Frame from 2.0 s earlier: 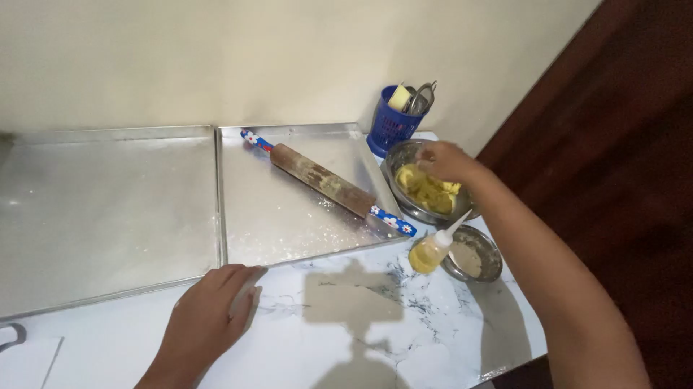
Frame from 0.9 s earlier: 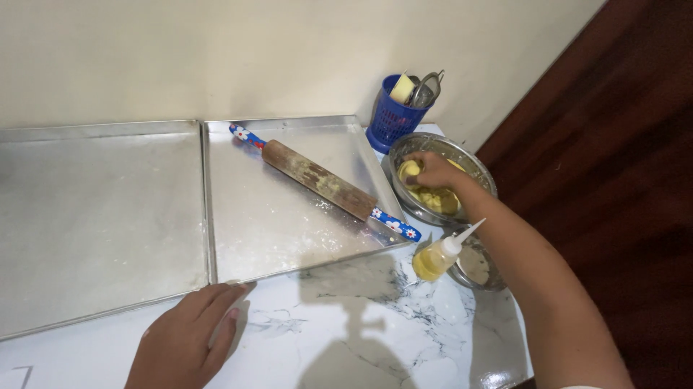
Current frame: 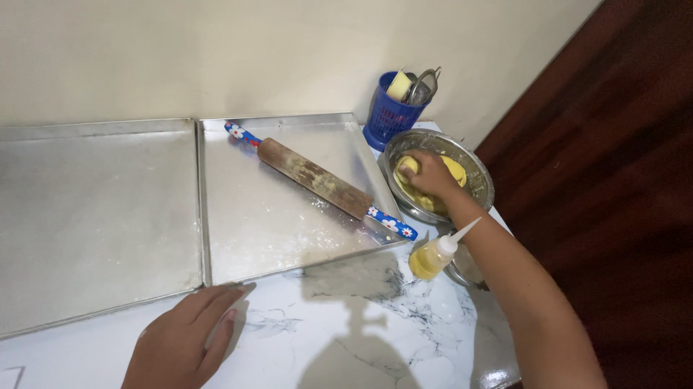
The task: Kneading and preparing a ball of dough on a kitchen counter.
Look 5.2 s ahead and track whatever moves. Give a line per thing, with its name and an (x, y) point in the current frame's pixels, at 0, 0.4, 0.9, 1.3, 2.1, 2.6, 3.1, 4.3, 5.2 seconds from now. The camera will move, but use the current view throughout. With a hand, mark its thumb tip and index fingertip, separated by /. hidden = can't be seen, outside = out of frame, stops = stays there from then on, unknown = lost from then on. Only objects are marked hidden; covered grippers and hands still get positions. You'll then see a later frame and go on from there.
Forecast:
yellow dough ball: (408, 168) (407, 170) (409, 170) (412, 172) (417, 165) (420, 161) (408, 165) (409, 162) (426, 151)
right hand: (402, 170)/(405, 154) (407, 164)/(400, 152) (414, 168)/(397, 152) (412, 164)/(404, 157) (408, 177)/(414, 149) (412, 163)/(422, 150) (402, 174)/(406, 155) (403, 170)/(409, 153) (414, 161)/(425, 152)

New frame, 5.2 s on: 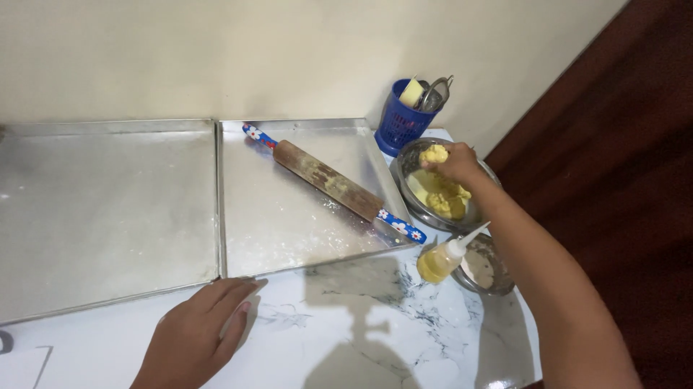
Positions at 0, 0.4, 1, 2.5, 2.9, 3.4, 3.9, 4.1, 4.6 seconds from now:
yellow dough ball: (434, 157) (433, 163) (434, 147) (258, 304) (236, 343) (240, 339) (239, 338) (237, 338) (242, 334)
left hand: (247, 309)/(256, 281) (246, 308)/(255, 282) (243, 308)/(253, 281) (117, 306)/(121, 278) (128, 308)/(134, 283) (144, 299)/(150, 274) (147, 302)/(153, 277) stops
right hand: (422, 166)/(433, 158) (424, 174)/(431, 159) (432, 156)/(433, 137) (278, 308)/(268, 264) (269, 365)/(229, 331) (259, 348)/(249, 318) (261, 326)/(256, 326) (257, 325)/(255, 330) (272, 323)/(256, 318)

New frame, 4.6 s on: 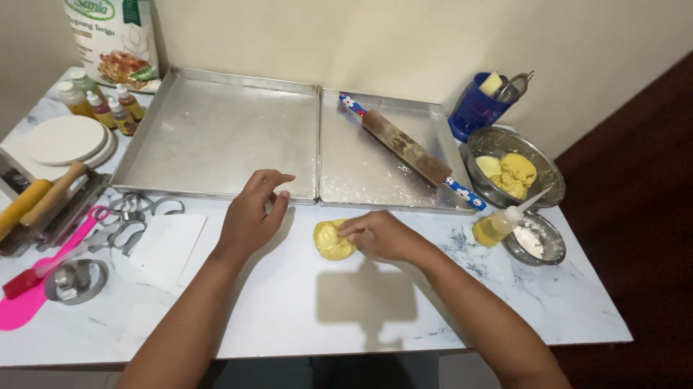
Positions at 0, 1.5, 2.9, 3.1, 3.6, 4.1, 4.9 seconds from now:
right hand: (353, 240)/(341, 234) (520, 245)/(515, 227) (541, 234)/(536, 227) (490, 237)/(486, 228) (339, 231)/(331, 224) (349, 221)/(344, 218) (320, 222)/(315, 217)

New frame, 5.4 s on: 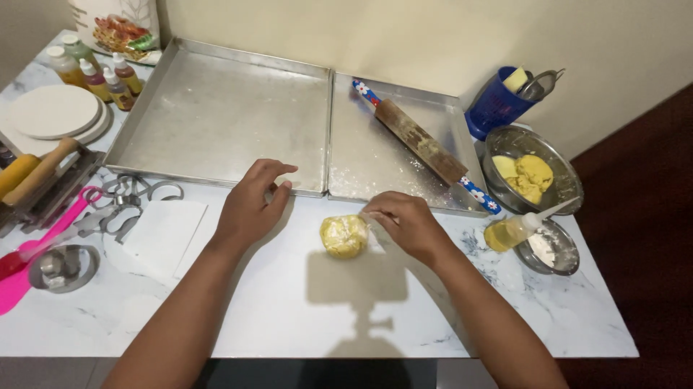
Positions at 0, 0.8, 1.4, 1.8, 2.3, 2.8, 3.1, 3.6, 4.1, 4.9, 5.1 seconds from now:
yellow dough ball: (344, 236) (344, 236) (337, 235) (336, 236) (344, 238) (386, 228) (385, 228) (376, 224) (364, 213) (348, 223) (350, 214)
right hand: (371, 220)/(364, 214) (378, 230)/(369, 218) (334, 246)/(327, 220) (342, 258)/(319, 219) (348, 265)/(337, 229) (385, 242)/(378, 207) (381, 237)/(373, 208) (379, 240)/(365, 206) (370, 225)/(366, 200) (353, 236)/(346, 213) (357, 225)/(354, 202)

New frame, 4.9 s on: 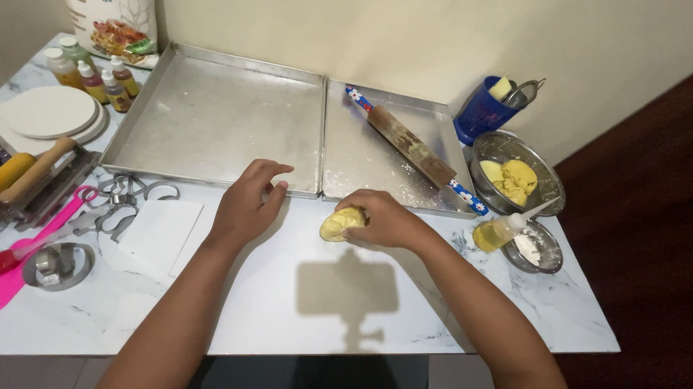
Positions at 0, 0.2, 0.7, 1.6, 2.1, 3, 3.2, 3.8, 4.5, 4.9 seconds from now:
yellow dough ball: (342, 224) (345, 214) (349, 234) (341, 235) (341, 235) (339, 236) (343, 235) (379, 236) (380, 242) (373, 242)
right hand: (347, 236)/(340, 214) (351, 226)/(348, 203) (352, 229)/(363, 208) (357, 225)/(351, 223) (357, 230)/(347, 228) (342, 257)/(333, 216) (347, 256)/(338, 219) (388, 241)/(373, 212) (389, 248)/(379, 224) (377, 250)/(376, 228)

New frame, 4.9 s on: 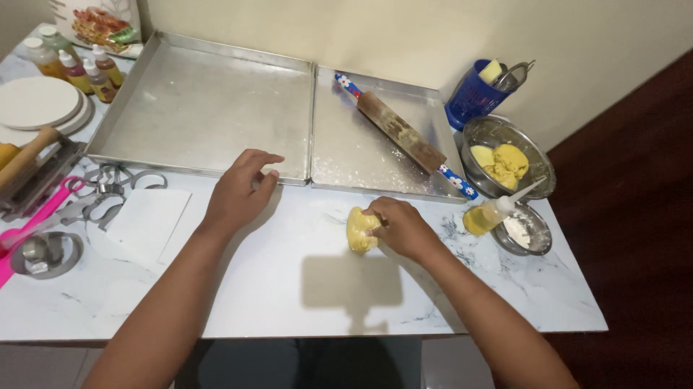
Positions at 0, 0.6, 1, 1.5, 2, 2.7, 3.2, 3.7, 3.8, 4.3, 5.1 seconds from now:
yellow dough ball: (362, 229) (355, 224) (362, 227) (360, 227) (357, 225) (356, 226) (358, 225) (356, 225) (353, 225) (326, 240) (311, 206)
right hand: (366, 236)/(364, 216) (368, 225)/(360, 216) (377, 219)/(369, 204) (368, 225)/(371, 214) (368, 218)/(365, 211) (369, 224)/(366, 208) (366, 209)/(376, 212) (354, 215)/(378, 222) (350, 215)/(372, 215) (326, 250)/(334, 218) (327, 207)/(316, 189)

